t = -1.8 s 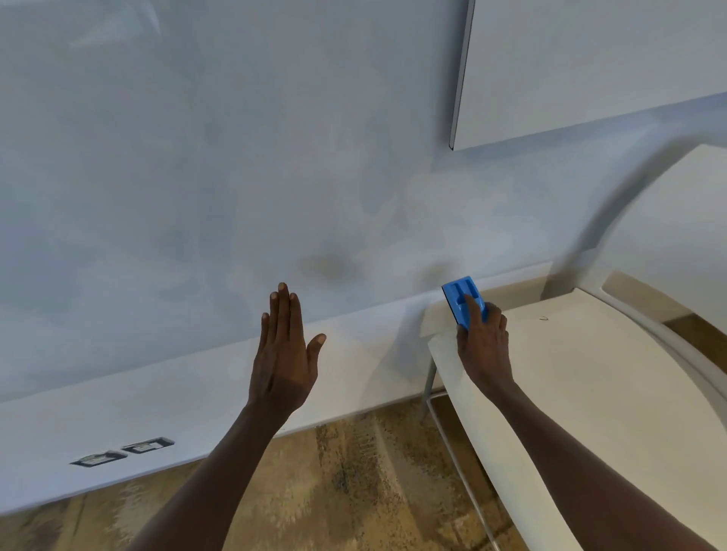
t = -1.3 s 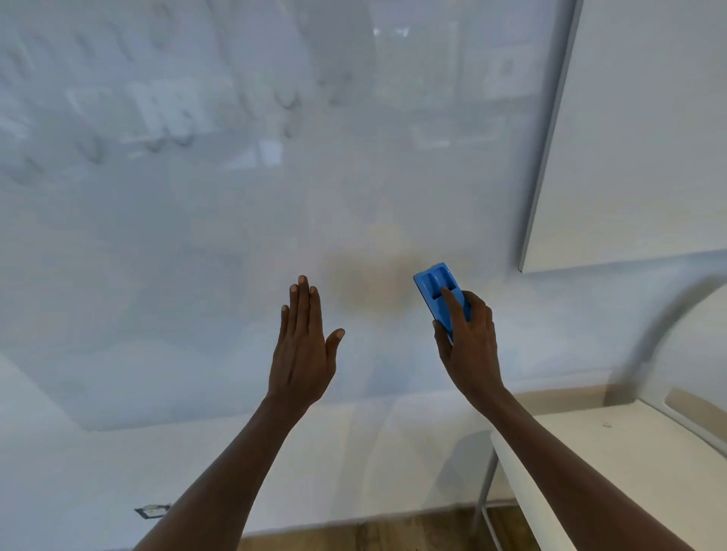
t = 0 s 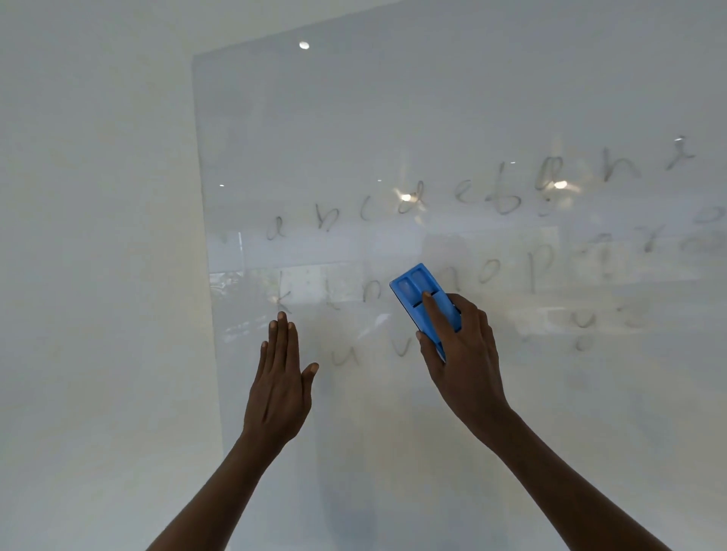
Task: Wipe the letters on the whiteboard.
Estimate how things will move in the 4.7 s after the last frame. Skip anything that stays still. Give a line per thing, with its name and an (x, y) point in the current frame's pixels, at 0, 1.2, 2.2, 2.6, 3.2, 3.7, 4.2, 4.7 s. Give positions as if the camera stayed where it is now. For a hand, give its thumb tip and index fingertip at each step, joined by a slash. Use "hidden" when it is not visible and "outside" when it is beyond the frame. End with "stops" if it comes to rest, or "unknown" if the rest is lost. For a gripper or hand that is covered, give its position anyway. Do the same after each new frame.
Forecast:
blue whiteboard eraser: (433, 311) (332, 276) (317, 293) (347, 236) (359, 234) (300, 250) (292, 216) (279, 303)
left hand: (309, 359)/(284, 321) (258, 301)/(240, 272) (259, 302)/(241, 273) (259, 303)/(241, 273) (260, 302)/(242, 273) (260, 303)/(242, 274) (259, 303)/(243, 274) (251, 305)/(241, 275)
right hand: (419, 333)/(429, 292) (327, 296)/(331, 268) (323, 307)/(322, 283) (337, 250)/(348, 223) (355, 249)/(363, 220) (300, 269)/(300, 239) (290, 236)/(292, 207) (284, 323)/(276, 297)

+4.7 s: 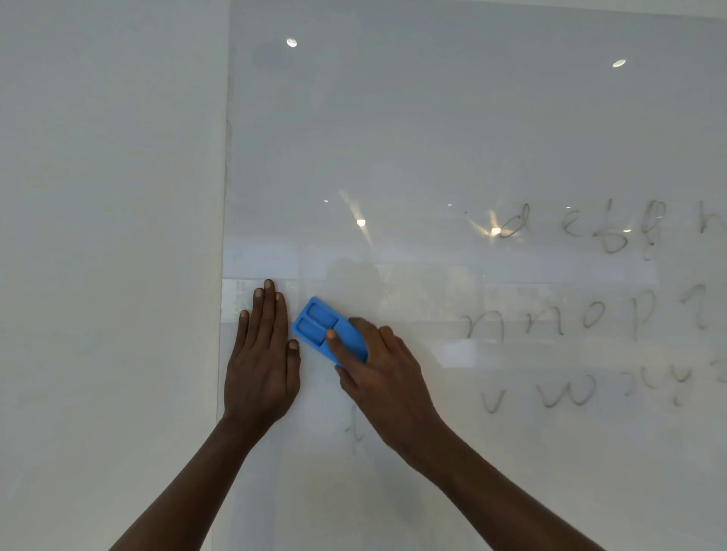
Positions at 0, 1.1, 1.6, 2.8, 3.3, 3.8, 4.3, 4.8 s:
blue whiteboard eraser: (338, 340) (358, 343) (385, 458) (379, 426) (416, 442) (502, 339) (575, 320) (492, 358)
left hand: (289, 340)/(275, 295) (288, 346)/(275, 303) (295, 363)/(275, 320) (299, 363)/(278, 319) (325, 367)/(304, 323) (406, 335)/(386, 294) stops
right hand: (344, 369)/(338, 331) (367, 374)/(356, 339) (396, 488)/(374, 455) (394, 446)/(370, 421) (437, 455)/(405, 441) (515, 361)/(499, 334) (562, 345)/(578, 308) (496, 383)/(491, 346)

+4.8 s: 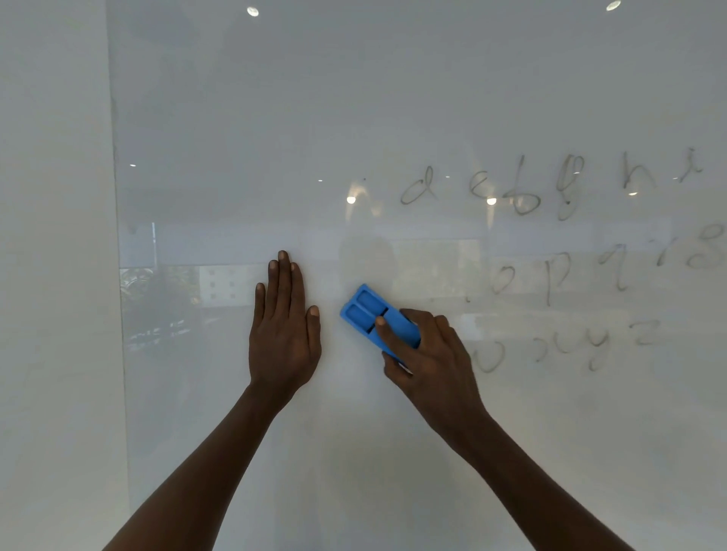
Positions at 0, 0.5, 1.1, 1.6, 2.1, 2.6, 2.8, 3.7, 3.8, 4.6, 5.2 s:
blue whiteboard eraser: (387, 327) (496, 290) (405, 315) (436, 383) (511, 359) (467, 330) (460, 281) (373, 189) (353, 207) (436, 227) (381, 202)
left hand: (307, 306)/(288, 265) (307, 307)/(288, 266) (308, 313)/(288, 272) (317, 340)/(294, 299) (317, 340)/(294, 300) (318, 343)/(296, 299) (321, 320)/(296, 274) (320, 277)/(293, 233) (320, 278)/(293, 234) stops
right hand: (392, 351)/(386, 315) (483, 317)/(501, 276) (410, 343)/(402, 311) (452, 404)/(429, 380) (505, 389)/(512, 350) (447, 346)/(472, 314) (441, 298)/(466, 265) (360, 213)/(375, 173) (346, 233)/(356, 192) (421, 245)/(440, 208) (378, 227)/(384, 188)

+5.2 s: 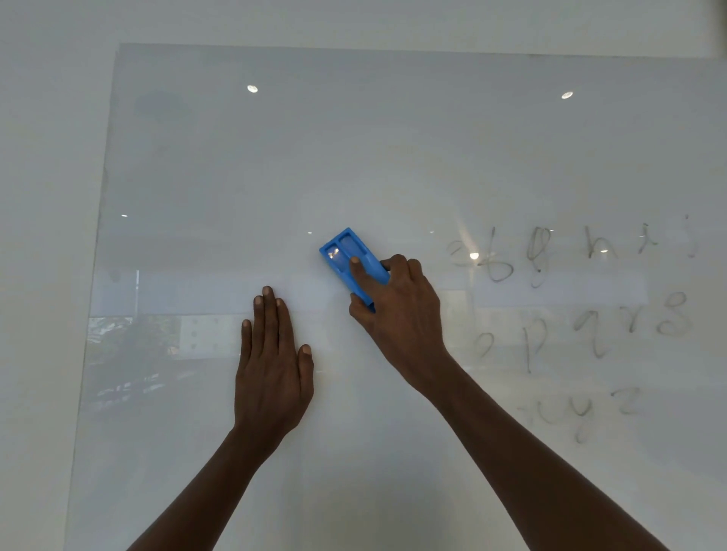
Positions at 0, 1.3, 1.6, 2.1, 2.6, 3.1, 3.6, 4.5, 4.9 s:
blue whiteboard eraser: (360, 270) (564, 250) (473, 285) (464, 332) (540, 305) (626, 332) (505, 398) (618, 400) (546, 402)
left hand: (299, 347)/(275, 303) (390, 347)/(362, 304) (388, 349)/(362, 305) (413, 349)/(387, 305) (416, 346)/(389, 304) (414, 348)/(390, 304) (414, 348)/(390, 305) (434, 391)/(405, 347) (432, 390)/(406, 347)
right hand: (358, 294)/(363, 256) (542, 258)/(562, 231) (473, 311)/(474, 272) (472, 355)/(469, 318) (541, 330)/(546, 290) (601, 351)/(629, 314) (518, 421)/(504, 388) (602, 427)/(621, 387) (540, 428)/(539, 391)

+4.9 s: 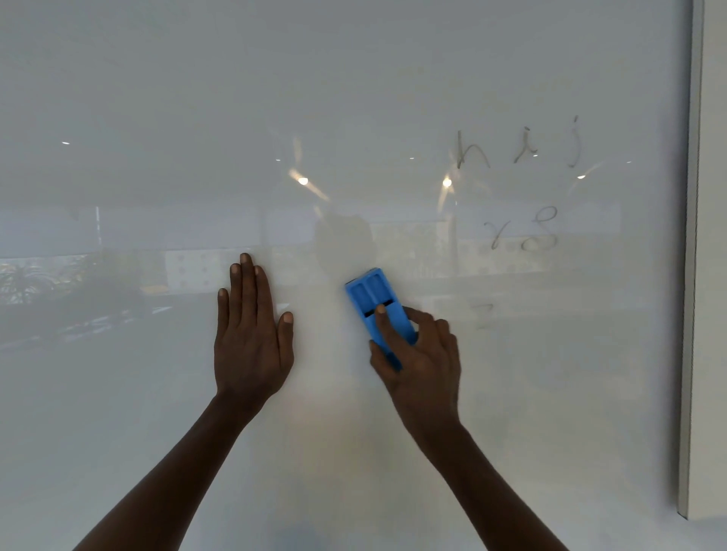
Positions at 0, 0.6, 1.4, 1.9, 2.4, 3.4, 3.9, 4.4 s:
blue whiteboard eraser: (384, 318) (414, 355) (525, 317) (466, 319) (530, 237) (455, 343) (452, 376) (454, 245)
left hand: (281, 311)/(252, 267) (281, 312)/(252, 268) (384, 290)/(359, 246) (384, 290)/(359, 245) (383, 291)/(359, 248) (380, 290)/(359, 248) (383, 292)/(359, 248) (383, 245)/(360, 198)
right hand: (375, 343)/(379, 308) (425, 378)/(414, 347) (520, 342)/(530, 305) (470, 338)/(466, 306) (527, 260)/(539, 222) (463, 369)/(450, 340) (464, 394)/(442, 372) (463, 262)/(454, 228)

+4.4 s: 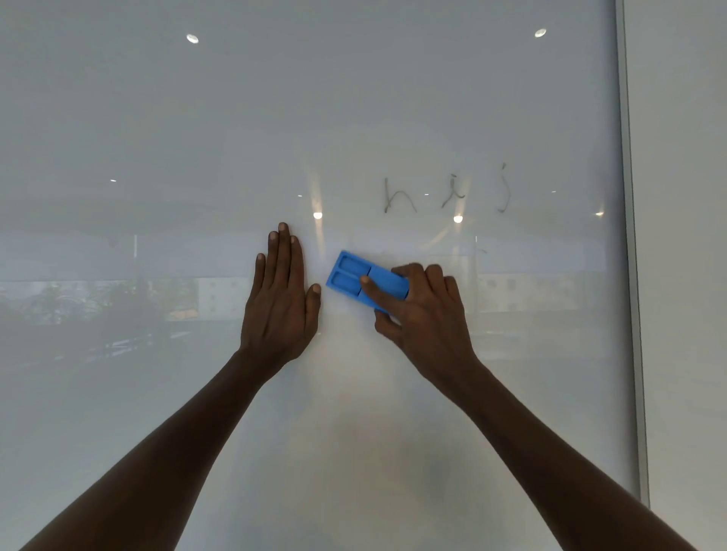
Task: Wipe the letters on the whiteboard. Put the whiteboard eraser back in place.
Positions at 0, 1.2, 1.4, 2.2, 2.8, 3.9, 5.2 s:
blue whiteboard eraser: (374, 286) (511, 216) (435, 234) (500, 213) (317, 192) (464, 542) outside
left hand: (310, 284)/(289, 240) (311, 280)/(288, 237) (311, 281)/(287, 238) (313, 281)/(287, 238) (275, 298)/(250, 255) (347, 542)/(323, 478) outside
right hand: (384, 303)/(373, 270) (483, 227)/(512, 197) (421, 263)/(436, 224) (477, 220)/(505, 187) (310, 223)/(315, 182) outside/(468, 519) outside

